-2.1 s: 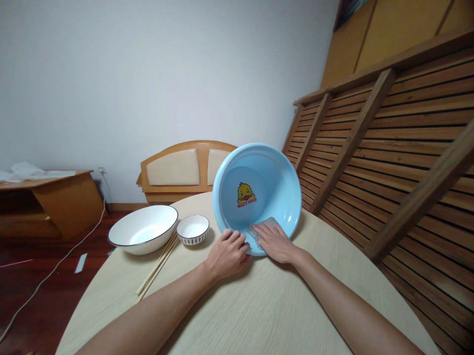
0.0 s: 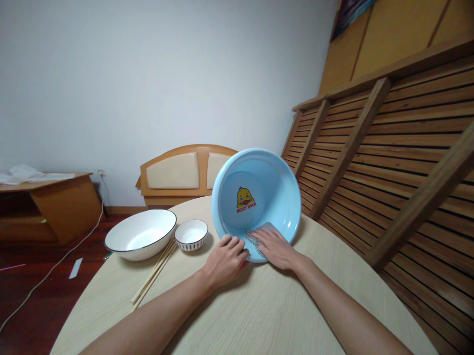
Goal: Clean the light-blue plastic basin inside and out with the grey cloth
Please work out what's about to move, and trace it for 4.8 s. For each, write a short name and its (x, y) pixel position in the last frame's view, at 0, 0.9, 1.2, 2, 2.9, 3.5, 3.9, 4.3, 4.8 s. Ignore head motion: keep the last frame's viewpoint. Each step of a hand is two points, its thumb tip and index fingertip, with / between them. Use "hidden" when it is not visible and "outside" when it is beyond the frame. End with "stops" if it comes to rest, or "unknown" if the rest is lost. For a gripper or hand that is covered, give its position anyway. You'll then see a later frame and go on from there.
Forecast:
grey cloth: (258, 238) (254, 242) (264, 230) (264, 227) (259, 236) (259, 237) (263, 231) stops
right hand: (257, 244)/(249, 234) (253, 246)/(243, 235) (258, 238)/(252, 229) (252, 236)/(247, 228) (255, 241)/(248, 232) stops

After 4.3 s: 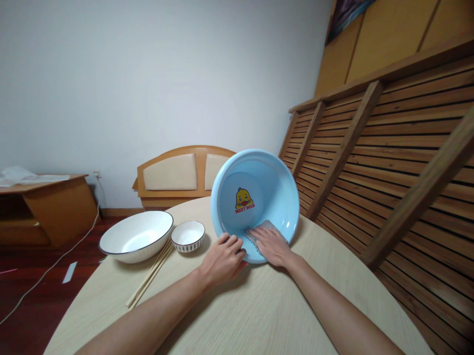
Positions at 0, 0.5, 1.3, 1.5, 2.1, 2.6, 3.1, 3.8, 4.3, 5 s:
grey cloth: (260, 232) (262, 230) (263, 231) (264, 230) (261, 234) (255, 237) (254, 240) (253, 243) (248, 241) (250, 250)
right hand: (256, 240)/(249, 230) (254, 239)/(247, 231) (256, 241)/(249, 231) (255, 240)/(250, 231) (255, 243)/(248, 233) (252, 245)/(243, 235) (253, 245)/(243, 235) (254, 245)/(242, 235) (249, 245)/(237, 234) (252, 251)/(242, 238)

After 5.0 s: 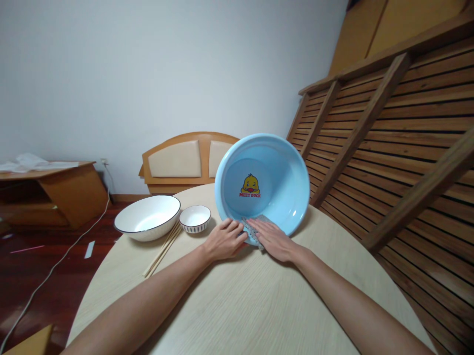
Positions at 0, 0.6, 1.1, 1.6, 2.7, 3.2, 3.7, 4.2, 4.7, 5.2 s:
light-blue plastic basin: (262, 187) (262, 187) (261, 186) (261, 186) (251, 185) (253, 184) (254, 184) stops
grey cloth: (254, 233) (257, 232) (258, 234) (259, 234) (260, 228) (261, 227) (263, 226) (268, 225) stops
left hand: (246, 242)/(243, 236) (247, 241)/(245, 236) (249, 242)/(245, 237) (252, 242)/(247, 237) (251, 236)/(245, 229) (248, 235)/(246, 228) (250, 237)/(251, 227) (247, 233)/(245, 227) (247, 236)/(244, 229) (247, 239)/(243, 233)
right hand: (256, 233)/(246, 222) (250, 243)/(246, 223) (249, 254)/(248, 222) (248, 256)/(248, 223) (264, 241)/(254, 229) (268, 240)/(251, 221) (272, 238)/(257, 225) (277, 237)/(261, 226) (276, 238)/(259, 222) (271, 242)/(256, 225)

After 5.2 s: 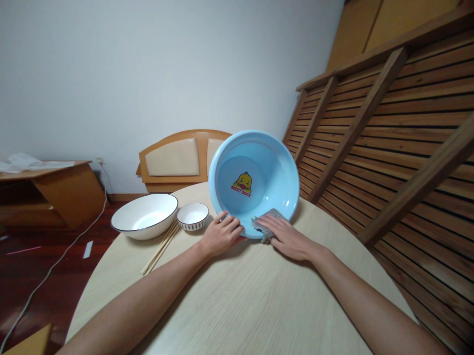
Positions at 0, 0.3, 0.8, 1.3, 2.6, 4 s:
grey cloth: (267, 224) (258, 228) (247, 226) (268, 210) (251, 221) (262, 227)
right hand: (270, 238)/(254, 222) (255, 237)/(246, 222) (241, 222)/(236, 216) (252, 215)/(252, 210) (250, 220)/(246, 214) (257, 242)/(251, 221)

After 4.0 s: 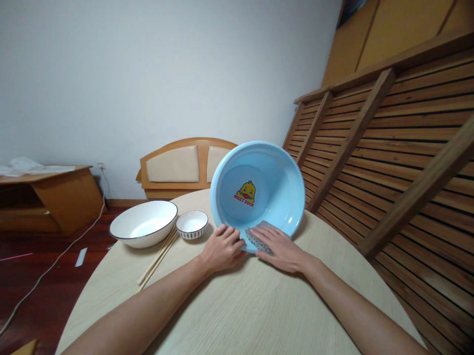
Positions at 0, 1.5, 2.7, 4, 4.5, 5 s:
grey cloth: (261, 237) (262, 236) (257, 238) (259, 240) (267, 231) (270, 228)
left hand: (246, 249)/(242, 244) (242, 243)/(244, 232) (245, 247)/(244, 238) (248, 249)/(244, 245) stops
right hand: (255, 252)/(250, 230) (257, 251)/(250, 228) (256, 244)/(247, 229) (257, 242)/(248, 231) (261, 238)/(254, 228) (263, 238)/(255, 227)

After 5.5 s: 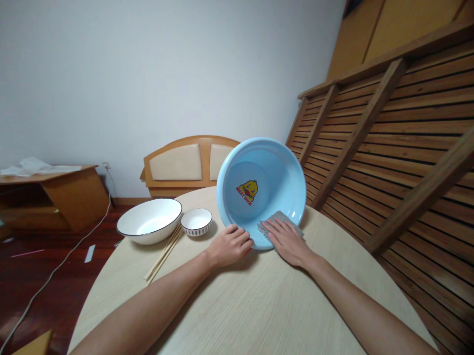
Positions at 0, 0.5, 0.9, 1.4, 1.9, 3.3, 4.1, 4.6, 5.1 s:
grey cloth: (276, 223) (263, 240) (262, 236) (263, 233) (260, 226) (255, 229) (269, 221) (259, 233) (271, 219)
right hand: (268, 234)/(261, 223) (263, 237)/(253, 228) (261, 239)/(252, 228) (258, 234)/(250, 225) (257, 225)/(251, 220) (255, 229)/(246, 223) (260, 227)/(256, 220) (256, 230)/(248, 223) (261, 227)/(258, 220)

